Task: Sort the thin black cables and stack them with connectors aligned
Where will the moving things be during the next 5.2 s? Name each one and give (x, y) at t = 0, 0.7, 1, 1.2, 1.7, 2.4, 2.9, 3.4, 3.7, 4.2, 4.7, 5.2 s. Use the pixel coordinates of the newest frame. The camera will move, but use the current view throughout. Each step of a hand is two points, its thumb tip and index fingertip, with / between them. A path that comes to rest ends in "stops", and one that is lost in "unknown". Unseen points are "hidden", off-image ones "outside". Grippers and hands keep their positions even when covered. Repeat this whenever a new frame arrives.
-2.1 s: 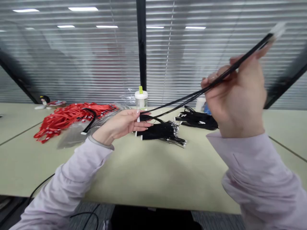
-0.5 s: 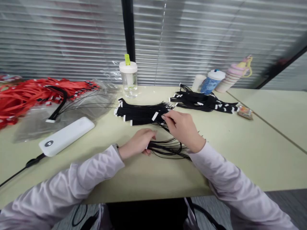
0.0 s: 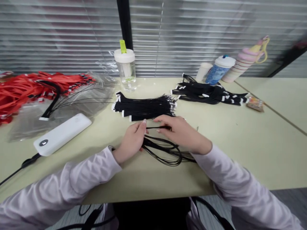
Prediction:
black cable harness with white connectors: (164, 147) (156, 146) (156, 147) (158, 148) (160, 147) (161, 142) (162, 141) (160, 146) (163, 154) (163, 157) (162, 156) (160, 145)
left hand: (147, 121)/(146, 133) (138, 121)/(143, 132) (137, 123)/(142, 131) (139, 122)/(143, 132) (140, 121)/(145, 133) (138, 118)/(145, 128) (141, 122)/(148, 133) (145, 124)/(146, 136) (146, 125)/(146, 138) (147, 127)/(147, 139) (149, 127)/(147, 139) (143, 122)/(146, 133)
right hand: (161, 129)/(155, 125) (160, 147)/(165, 150) (158, 145)/(160, 149) (161, 144)/(163, 146) (208, 103)/(205, 90) (155, 132)/(154, 133) unknown

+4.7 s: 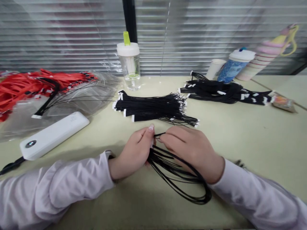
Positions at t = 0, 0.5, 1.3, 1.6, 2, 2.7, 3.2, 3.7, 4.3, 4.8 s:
black cable harness with white connectors: (173, 167) (169, 152) (170, 160) (174, 158) (180, 162) (177, 162) (177, 163) (177, 163) (176, 167) (176, 161)
left hand: (154, 127)/(153, 143) (148, 122)/(150, 135) (152, 123)/(153, 138) (152, 125)/(153, 137) (154, 125)/(154, 140) (153, 125)/(154, 142) (154, 126)/(154, 143) (155, 127)/(154, 143) (158, 130)/(155, 146) (155, 127)/(155, 140)
right hand: (167, 144)/(163, 143) (174, 147)/(188, 157) (162, 154)/(167, 156) (185, 140)/(193, 147) (216, 111)/(211, 84) (178, 137)/(180, 144) (178, 138)/(179, 143) (178, 137)/(179, 143) (168, 140)/(168, 145) (172, 137)/(173, 127)

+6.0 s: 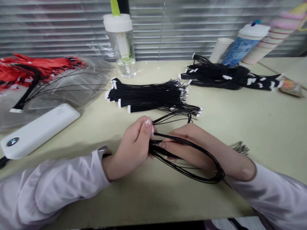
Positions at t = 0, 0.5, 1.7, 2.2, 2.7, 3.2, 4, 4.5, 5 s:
black cable harness with white connectors: (175, 157) (177, 160) (174, 157) (181, 153) (183, 153) (176, 154) (174, 157) (178, 154) (172, 149)
left hand: (150, 120)/(153, 133) (152, 124)/(153, 134) (152, 121)/(154, 134) (153, 117)/(154, 130) (153, 120)/(154, 132) (151, 117)/(153, 133) (154, 121)/(153, 137) (152, 118)/(152, 131) (150, 114)/(153, 129)
right hand: (168, 143)/(177, 157) (164, 146)/(171, 156) (166, 148)/(172, 154) (205, 111)/(199, 111) (262, 79)/(263, 45) (177, 130)/(174, 136) (177, 134)/(171, 138) (182, 131)/(188, 122) (172, 142)/(180, 152)

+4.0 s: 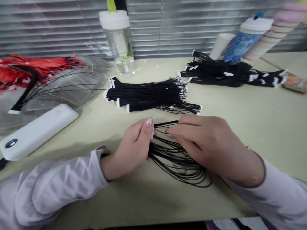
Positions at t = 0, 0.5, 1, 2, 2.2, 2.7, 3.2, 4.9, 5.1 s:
black cable harness with white connectors: (174, 157) (177, 154) (171, 148) (185, 154) (179, 154) (177, 156) (178, 158) (173, 145) (171, 145)
left hand: (152, 120)/(152, 137) (150, 117)/(151, 130) (149, 113)/(152, 128) (152, 117)/(154, 130) (152, 117)/(155, 130) (155, 121)/(156, 133) (155, 121)/(157, 134) (149, 115)/(152, 126) (149, 115)/(152, 127)
right hand: (176, 133)/(170, 137) (181, 131)/(188, 120) (171, 141)/(180, 152) unknown

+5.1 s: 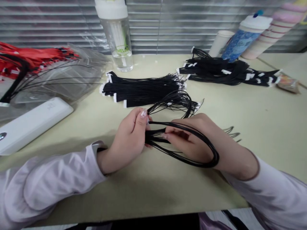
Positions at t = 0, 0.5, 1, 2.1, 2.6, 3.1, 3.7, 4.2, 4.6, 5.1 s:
black cable harness with white connectors: (168, 141) (172, 139) (180, 141) (175, 151) (175, 155) (172, 144) (174, 146) (180, 145) (177, 145) (174, 151)
left hand: (146, 110)/(149, 122) (145, 107)/(148, 121) (150, 108)/(151, 122) (152, 112)/(152, 129) (156, 117)/(151, 133) (148, 107)/(149, 122) (153, 112)/(151, 126) (152, 113)/(152, 126) (151, 114)/(153, 124) (153, 116)/(153, 130)
right hand: (171, 133)/(178, 140) (188, 135)/(198, 137) unknown

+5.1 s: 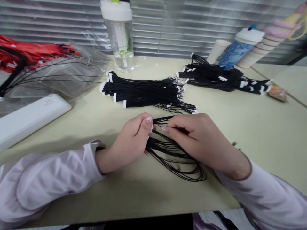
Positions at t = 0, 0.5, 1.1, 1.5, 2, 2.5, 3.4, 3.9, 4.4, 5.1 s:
black cable harness with white connectors: (172, 152) (171, 155) (172, 140) (170, 144) (170, 144) (179, 147) (174, 150) (171, 143) (169, 145) (170, 146)
left hand: (153, 117)/(152, 130) (155, 120)/(151, 134) (146, 108)/(147, 122) (147, 111)/(149, 124) (148, 108)/(149, 123) (149, 111)/(150, 125) (151, 116)/(150, 131) (146, 109)/(147, 123) (146, 110)/(148, 123) (149, 109)/(149, 123)
right hand: (168, 129)/(173, 138) (164, 128)/(169, 139) (181, 140)/(201, 146) (164, 139)/(168, 152) (172, 133)/(177, 140) (222, 97)/(226, 65) (171, 128)/(169, 133) (178, 124)/(192, 124) (160, 139)/(159, 146) (175, 134)/(182, 139)

